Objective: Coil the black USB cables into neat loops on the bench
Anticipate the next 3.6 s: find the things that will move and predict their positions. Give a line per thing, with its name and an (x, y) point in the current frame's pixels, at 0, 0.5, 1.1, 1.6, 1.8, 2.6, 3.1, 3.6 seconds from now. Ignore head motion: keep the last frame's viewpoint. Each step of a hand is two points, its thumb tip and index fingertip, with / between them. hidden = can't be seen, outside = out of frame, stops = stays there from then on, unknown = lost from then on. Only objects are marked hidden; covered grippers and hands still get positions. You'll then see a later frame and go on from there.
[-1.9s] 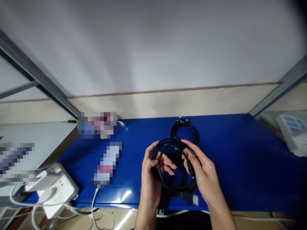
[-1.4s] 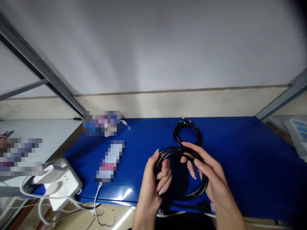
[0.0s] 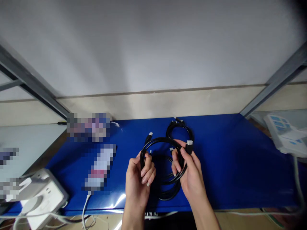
black USB cable: (163, 161) (162, 158) (165, 165) (164, 171) (163, 171) (161, 167) (157, 164) (164, 167)
left hand: (145, 155)/(148, 159) (141, 150)/(143, 158) (146, 149)/(151, 160) (145, 149)/(151, 152) (144, 149)/(152, 149) (145, 150)/(148, 150) (139, 151)/(140, 153) (146, 149)/(151, 150)
right hand: (181, 146)/(175, 141) (183, 147)/(176, 141) (184, 149)/(177, 146) (180, 149)/(172, 148) (177, 149)/(169, 147) (181, 148)/(174, 146) (171, 151)/(164, 151) (172, 151)/(174, 154)

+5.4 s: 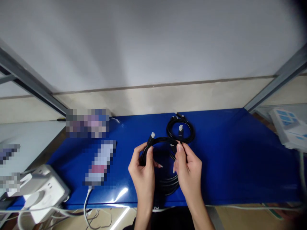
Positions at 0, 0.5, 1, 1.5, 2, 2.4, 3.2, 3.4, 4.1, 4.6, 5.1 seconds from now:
black USB cable: (162, 160) (161, 161) (163, 158) (160, 153) (183, 127) (180, 128) stops
black USB cable: (164, 174) (164, 174) (164, 174) (164, 174) (164, 174) (164, 174) (165, 176) (163, 174) (171, 161) (172, 157) (164, 148)
left hand: (153, 146)/(149, 145) (140, 145)/(146, 147) (148, 147)/(146, 145) (141, 147)/(141, 143) (169, 125)/(169, 120) (168, 128)/(170, 122) (150, 166)/(146, 169) (148, 160)/(147, 166) (156, 145)/(162, 158) (153, 144)/(161, 154) (144, 145)/(145, 146)
right hand: (179, 146)/(172, 147) (174, 148)/(172, 142) (180, 146)/(179, 142) (175, 148)/(173, 139) (197, 121)/(193, 116) (192, 126)/(190, 120) (172, 167)/(179, 165) (177, 163)/(178, 161) (185, 146)/(185, 142) (188, 146)/(188, 139) (183, 147)/(180, 139)

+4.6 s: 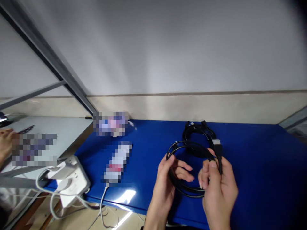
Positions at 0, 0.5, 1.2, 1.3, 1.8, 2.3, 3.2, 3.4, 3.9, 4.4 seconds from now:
black USB cable: (193, 169) (185, 157) (174, 157) (174, 158) (179, 162) (177, 163) (186, 163) (185, 162) (187, 161) (188, 159)
left hand: (172, 152)/(178, 163) (163, 152)/(164, 152) (160, 152)/(166, 143) (163, 154)/(169, 143) (173, 156)/(176, 144) (170, 156)/(174, 144) (178, 155)/(180, 153) (167, 152)/(168, 147) (163, 153)/(165, 147) (162, 151)/(162, 141)
right hand: (211, 159)/(209, 152) (204, 159)/(199, 150) (169, 171)/(181, 148) (168, 172)/(182, 148) (169, 174)/(177, 151) (166, 187)/(174, 158) (194, 165)/(182, 152) (206, 161)/(191, 161) (208, 158)/(197, 160) (217, 160)/(219, 162)

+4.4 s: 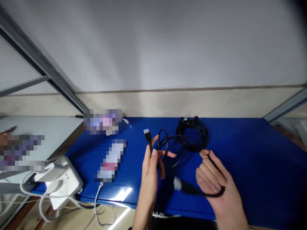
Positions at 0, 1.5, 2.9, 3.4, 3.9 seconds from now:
black USB cable: (180, 153) (173, 156) (175, 159) (182, 161) (177, 163)
left hand: (156, 147)/(156, 138) (172, 159)/(176, 157) (163, 153)/(163, 150) (159, 158)/(161, 137) (133, 156)/(132, 143)
right hand: (208, 153)/(210, 156) (173, 168)/(170, 152) (175, 167)/(173, 170) (195, 160)/(187, 160) (213, 156)/(207, 163)

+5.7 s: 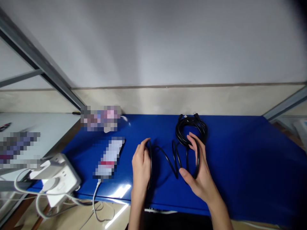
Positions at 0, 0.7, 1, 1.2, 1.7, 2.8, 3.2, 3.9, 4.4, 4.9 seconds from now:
black USB cable: (175, 161) (174, 161) (170, 163) (170, 164) (177, 168) (179, 162) (178, 164) (176, 162) (175, 167) (179, 165)
left hand: (147, 147)/(150, 139) (139, 146)/(150, 147) (134, 150)/(144, 137) (147, 147)/(150, 139) (114, 152)/(123, 142) (115, 148)/(120, 137) (127, 149)/(129, 142) (138, 144)/(144, 140) (146, 145)/(151, 142) (134, 146)/(140, 142)
right hand: (179, 167)/(190, 137) (184, 155)/(193, 141) (187, 155)/(194, 140) (180, 160)/(189, 139) (247, 159)/(224, 141) (271, 163)/(244, 146) (247, 161)/(234, 146) (203, 154)/(202, 139) (194, 157)/(192, 142) (219, 158)/(215, 141)

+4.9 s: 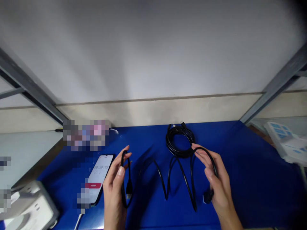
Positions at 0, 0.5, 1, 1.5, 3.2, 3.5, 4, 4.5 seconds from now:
black USB cable: (169, 178) (169, 180) (176, 175) (168, 184) (165, 177) (163, 175) (165, 174) (156, 163)
left hand: (123, 163)/(129, 157) (129, 163)/(133, 158) (172, 174)/(173, 155) (157, 165)/(163, 152) (145, 156)/(157, 167) (144, 158)/(150, 169) (151, 157)/(155, 167) (138, 155)/(140, 157)
right hand: (205, 166)/(201, 149) (206, 170)/(203, 150) (178, 177)/(180, 153) (181, 178)/(176, 154) (173, 161)/(169, 154) (174, 161)/(170, 151) (180, 158)/(175, 153) (170, 151)/(165, 144)

